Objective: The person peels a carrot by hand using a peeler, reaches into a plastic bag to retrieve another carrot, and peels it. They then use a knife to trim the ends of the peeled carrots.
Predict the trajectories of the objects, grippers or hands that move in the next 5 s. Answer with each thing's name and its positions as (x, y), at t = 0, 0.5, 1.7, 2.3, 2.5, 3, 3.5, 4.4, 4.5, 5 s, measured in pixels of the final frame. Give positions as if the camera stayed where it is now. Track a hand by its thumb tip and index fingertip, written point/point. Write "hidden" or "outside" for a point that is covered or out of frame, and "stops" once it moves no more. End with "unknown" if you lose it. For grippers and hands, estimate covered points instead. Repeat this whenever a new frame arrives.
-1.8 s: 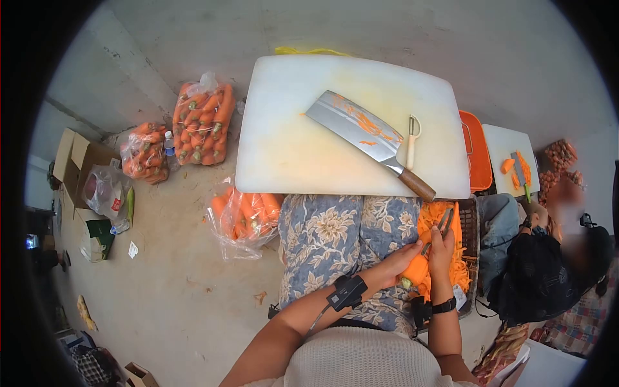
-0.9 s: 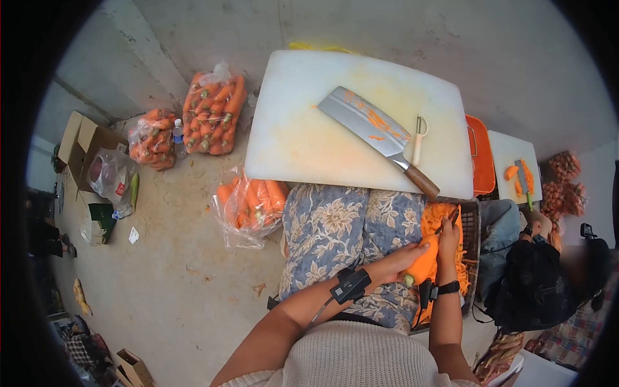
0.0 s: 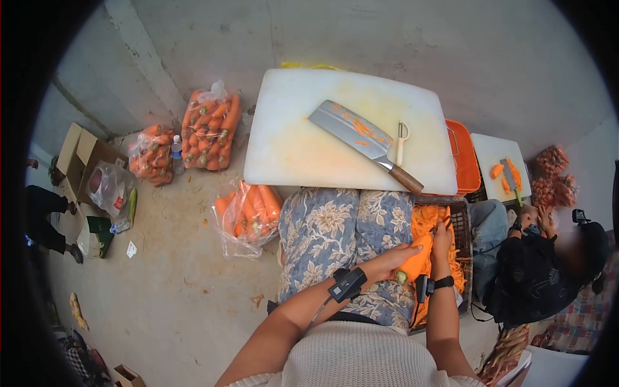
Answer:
metal peeler: (443, 223) (448, 250) (431, 221) (438, 214) (438, 212) (441, 216) (449, 243) (431, 228) (435, 223) (431, 216)
left hand: (421, 247)/(422, 251) (412, 238)/(420, 248) (409, 226)/(422, 233) (412, 231)/(419, 243) unknown
right hand: (440, 221)/(439, 231) (447, 246)/(449, 247) (420, 229)/(428, 222) (433, 213)/(434, 216) (432, 212)/(433, 215) (436, 215)/(434, 223) (444, 240)/(444, 245) (419, 235)/(430, 227) (422, 230)/(430, 225) (424, 218)/(426, 222)

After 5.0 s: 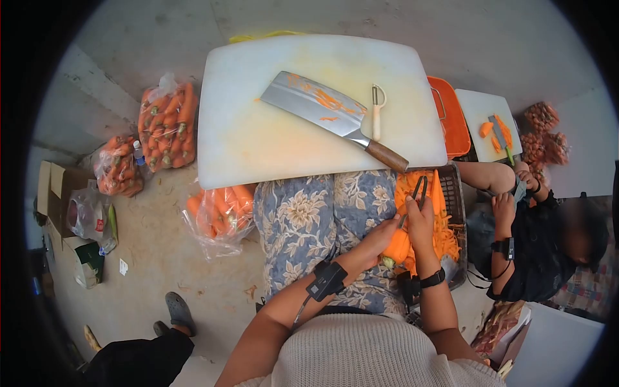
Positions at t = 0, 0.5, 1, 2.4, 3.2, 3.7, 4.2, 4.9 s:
metal peeler: (418, 193) (426, 188) (439, 211) (437, 233) (436, 228) (419, 216) (423, 193) (416, 197)
left hand: (396, 215)/(406, 221) (397, 219)/(407, 228) (398, 224)/(406, 232) (398, 227)/(406, 231) (399, 226)/(410, 230) (395, 221)/(408, 222) (398, 218)/(405, 224) (398, 215)/(408, 225)
right hand: (410, 198)/(413, 200) (418, 186)/(418, 190) (441, 204)/(439, 206) (426, 238)/(432, 232) (419, 239)/(426, 233) (403, 228)/(415, 215) (414, 195)/(416, 198) (419, 187)/(409, 193)

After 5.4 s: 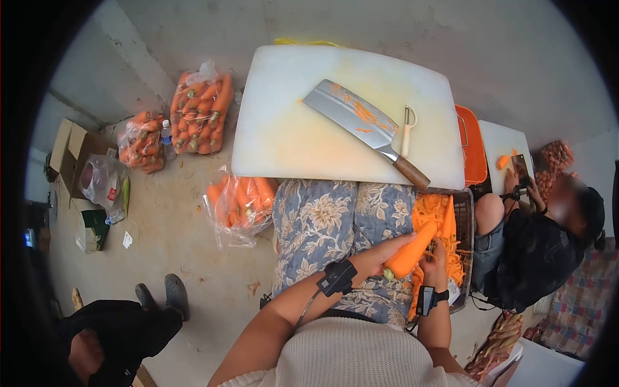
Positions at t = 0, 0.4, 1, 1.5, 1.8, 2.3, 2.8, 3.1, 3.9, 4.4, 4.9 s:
metal peeler: (432, 248) (456, 234) (435, 227) (435, 222) (436, 220) (436, 215) (436, 216) (437, 217) (435, 220) (434, 219) (446, 237)
left hand: (413, 233)/(420, 246) (412, 232)/(422, 242) (413, 232)/(418, 236) (413, 231)/(421, 235) (413, 231)/(418, 235) (413, 230)/(419, 238) (416, 232)/(422, 238) (418, 237)/(421, 240) stops
right hand: (435, 237)/(430, 240) (447, 237)/(451, 229) (424, 234)/(427, 232) (428, 226)/(428, 224) (429, 224)/(428, 225) (432, 214)/(429, 216) (433, 214)/(431, 219) (434, 216)/(432, 224) (434, 216)/(426, 220) (435, 215)/(427, 218) (443, 233)/(441, 238)

